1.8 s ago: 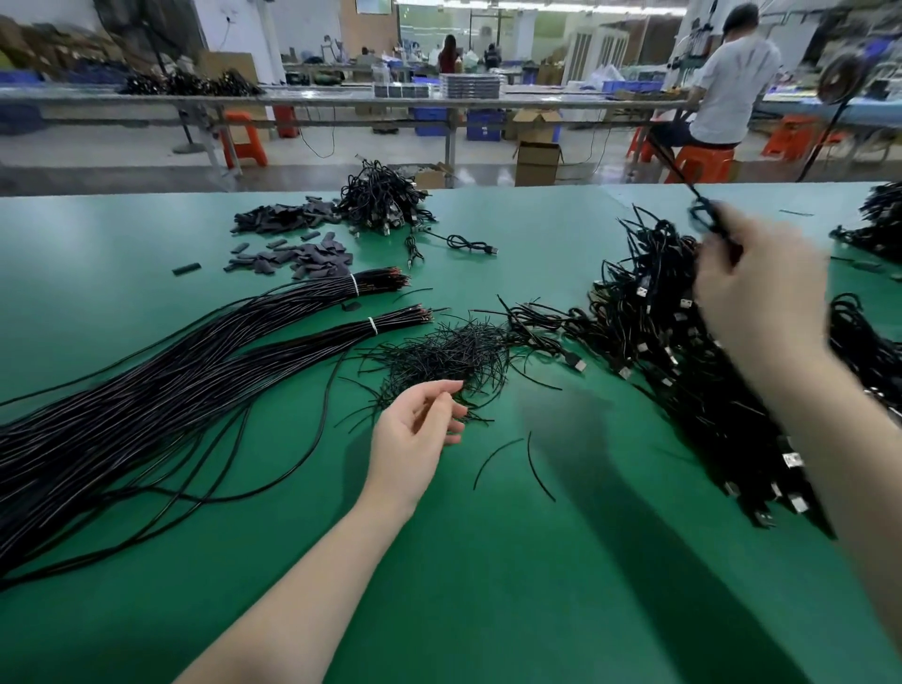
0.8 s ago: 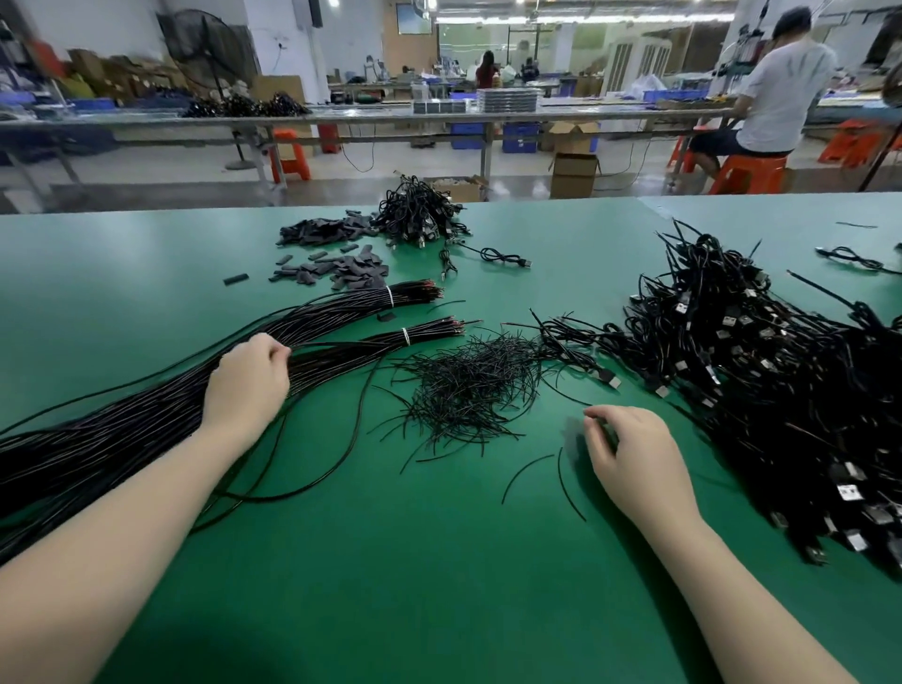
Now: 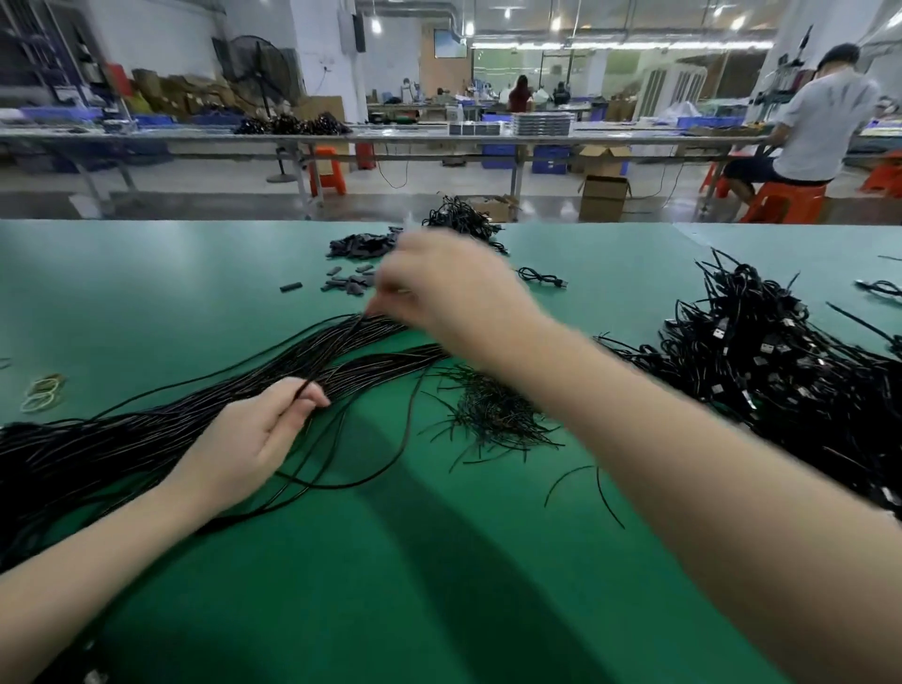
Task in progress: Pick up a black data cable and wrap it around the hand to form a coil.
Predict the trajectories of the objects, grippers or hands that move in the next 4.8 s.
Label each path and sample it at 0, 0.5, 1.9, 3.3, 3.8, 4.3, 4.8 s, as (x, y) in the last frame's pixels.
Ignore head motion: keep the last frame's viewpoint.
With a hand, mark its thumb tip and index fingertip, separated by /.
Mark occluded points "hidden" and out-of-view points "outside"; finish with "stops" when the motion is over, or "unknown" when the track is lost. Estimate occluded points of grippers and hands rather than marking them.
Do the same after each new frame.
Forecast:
black USB data cable: (331, 355) hidden (579, 357) (533, 325) (577, 366) (597, 436) (569, 496)

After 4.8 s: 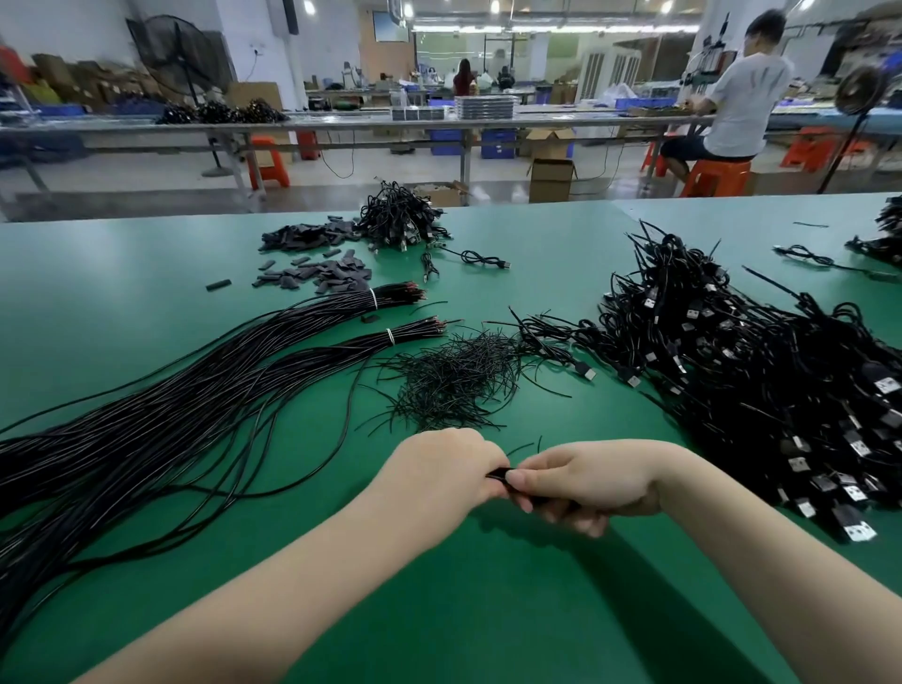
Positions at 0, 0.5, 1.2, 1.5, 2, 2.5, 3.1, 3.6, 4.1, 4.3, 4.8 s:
black USB data cable: (505, 477) (430, 371) (446, 386) (474, 404) (505, 423) (523, 436) (447, 398) (459, 393) (481, 399) (493, 408) (474, 416)
thin black twist tie: hidden hidden (496, 405) (480, 402) (499, 409) (526, 426) (462, 392) (464, 392) (490, 404) (504, 415) (483, 406)
left hand: (511, 465)/(500, 455) (431, 377)/(429, 413) (444, 387)/(448, 408) (471, 402)/(467, 419) (510, 423)/(489, 423) (537, 436)/(497, 447) (451, 379)/(458, 385) (450, 369)/(462, 392) (486, 405)/(486, 387) (484, 424)/(490, 398) (477, 409)/(492, 404)
right hand: (500, 474)/(528, 504) (482, 421)/(491, 405) (502, 392)/(500, 397) (482, 388)/(486, 390) (495, 400)/(496, 401) (524, 429)/(524, 432) (467, 391)/(462, 399) (464, 394)/(466, 389) (485, 399)/(489, 400) (484, 412)/(496, 413) (485, 409)/(488, 411)

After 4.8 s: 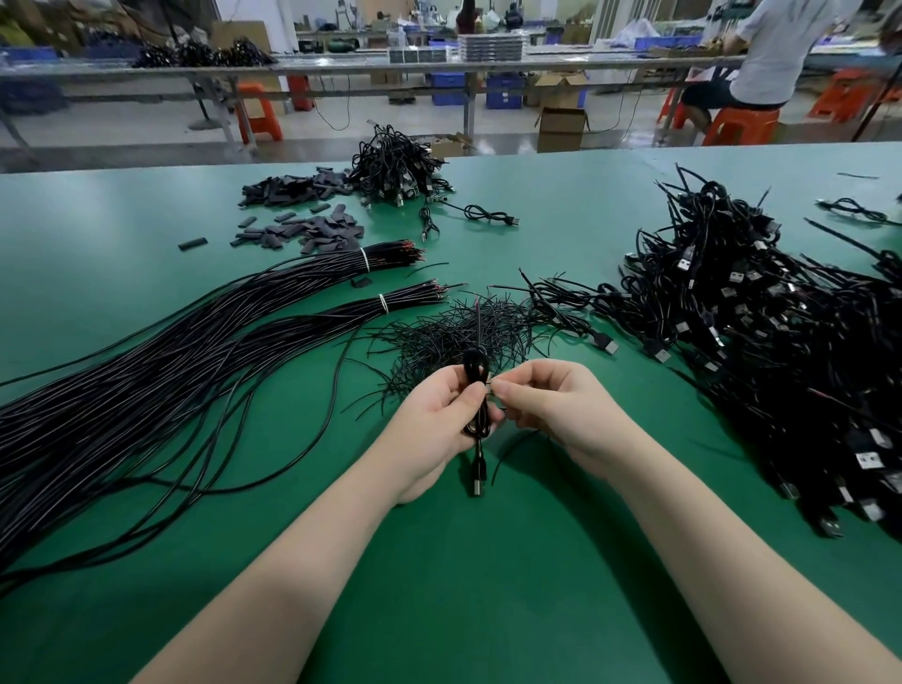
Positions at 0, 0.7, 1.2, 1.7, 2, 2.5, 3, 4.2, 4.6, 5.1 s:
black USB data cable: (478, 398) (473, 394) (455, 390) (451, 386) (452, 385) (472, 389) (461, 389) (462, 386) (450, 378) (460, 382)
thin black twist tie: (488, 386) (485, 381) (467, 381) (467, 378) (469, 376) (484, 378) (473, 375) (475, 372) (459, 371) (470, 374)
left hand: (480, 389)/(499, 384) (489, 385)/(498, 375) (476, 373)/(485, 374) (463, 374)/(467, 355) (467, 376)/(472, 355) (486, 388)/(489, 365) (473, 370)/(489, 376) (471, 376)/(478, 366) (456, 367)/(457, 358) (467, 377)/(469, 363)
right hand: (490, 389)/(494, 392) (486, 386)/(493, 391) (492, 378)/(481, 376) (472, 376)/(483, 353) (468, 368)/(470, 405) (486, 380)/(476, 386) (496, 382)/(486, 378) (483, 373)/(479, 386) (461, 366)/(470, 397) (470, 371)/(472, 379)

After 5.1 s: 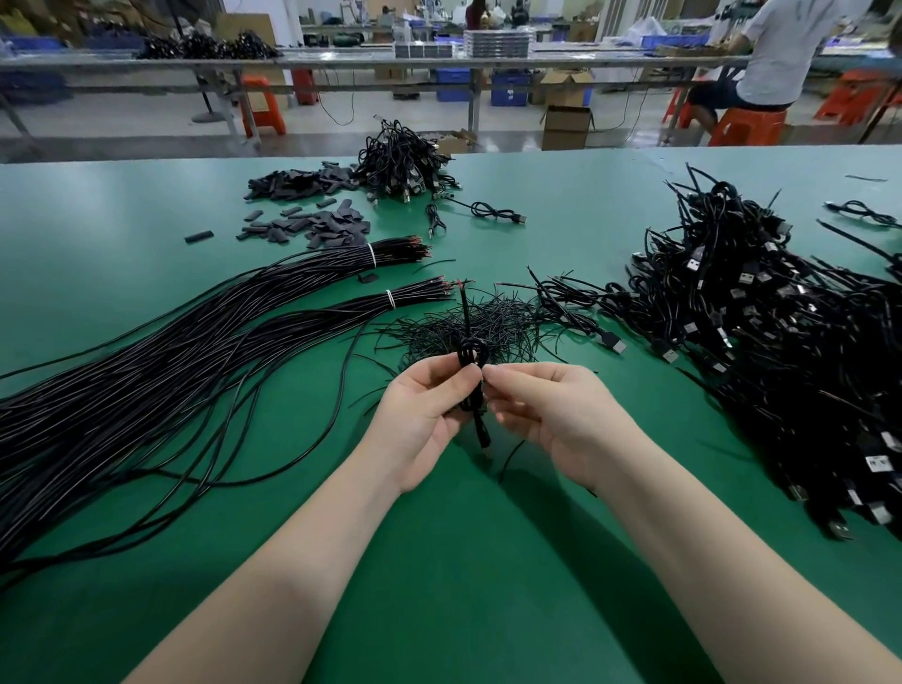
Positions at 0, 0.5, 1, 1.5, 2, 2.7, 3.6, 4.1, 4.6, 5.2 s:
black USB data cable: (474, 379) (474, 391) (471, 388) (554, 329) outside stops
black USB data cable: hidden hidden hidden hidden hidden hidden (250, 322) (545, 144) (517, 355) (482, 337)
left hand: (477, 374)/(479, 360) (471, 350)/(492, 367) (470, 375)/(477, 367) (497, 390)/(518, 386) (491, 393)/(513, 387) (275, 320)/(259, 307) (231, 365)/(243, 371) unknown
right hand: (481, 368)/(482, 377) (499, 384)/(487, 373) (477, 380)/(500, 356) (552, 320)/(551, 309) (894, 283)/outside (573, 396)/(566, 373) (266, 250)/(293, 259) (660, 12)/(633, 88) (870, 357)/(856, 416) (484, 329)/(471, 326)

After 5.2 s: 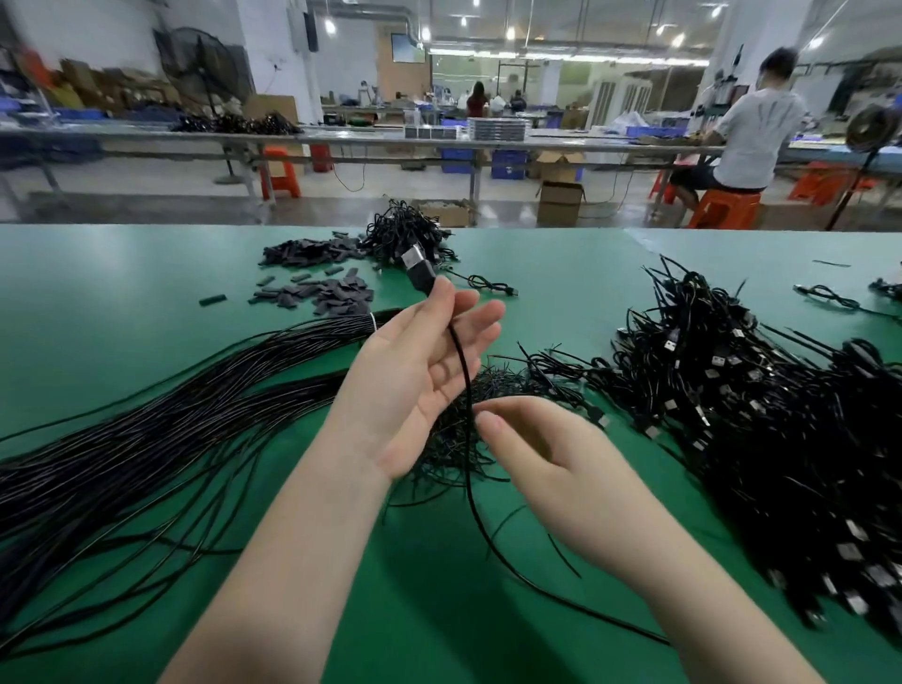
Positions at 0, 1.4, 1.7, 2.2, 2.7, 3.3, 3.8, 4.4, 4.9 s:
black USB data cable: (469, 423) (428, 375) (454, 376) (467, 386) (470, 377) (504, 436) (529, 505) (466, 435) (461, 435)
left hand: (451, 285)/(479, 302) (440, 273)/(474, 369) (456, 302)/(523, 361) (478, 314)/(534, 392) (465, 280)/(484, 343) (493, 365)/(506, 424) (501, 506)/(525, 452) (462, 436)/(454, 434) (456, 442)/(454, 447)
right hand: (471, 416)/(460, 410) (478, 437)/(516, 482) (526, 356)/(490, 382) (531, 347)/(495, 371) (465, 397)/(464, 412) (488, 451)/(498, 460) (520, 515)/(521, 537) (572, 388)/(557, 418) (561, 426)/(574, 435)

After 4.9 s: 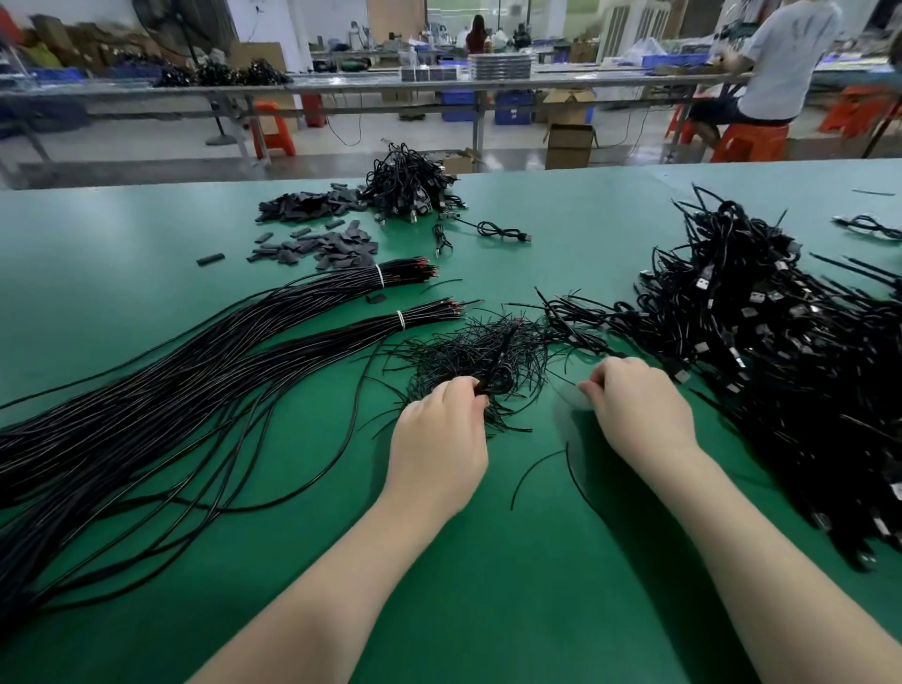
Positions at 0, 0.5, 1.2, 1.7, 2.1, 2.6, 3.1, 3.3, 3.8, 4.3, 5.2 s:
black USB data cable: (479, 385) (484, 390) (489, 398) (502, 415) (581, 458) (435, 367) (497, 402) (499, 406) (489, 406) stops
thin black twist tie: (567, 379) (497, 391) (492, 388) (506, 415) (578, 444) (543, 410) (512, 381) (514, 389) (501, 397) (494, 387) (494, 387)
left hand: (474, 393)/(472, 398) (475, 392)/(470, 420) (479, 397)/(476, 408) (466, 441)/(479, 439) (555, 447)/(547, 456) (425, 364)/(448, 388) (497, 384)/(502, 415) (501, 386)/(509, 411) (490, 388)/(505, 407) (483, 384)/(497, 393) (490, 385)/(508, 381)
right hand: (584, 374)/(598, 383) (505, 384)/(493, 388) (499, 383)/(490, 373) (497, 399)/(501, 400) (578, 447)/(574, 457) (505, 378)/(505, 394) (510, 388)/(502, 400) (517, 386)/(512, 392) (509, 396)/(502, 405) (499, 377)/(503, 424) (495, 388)/(493, 393)

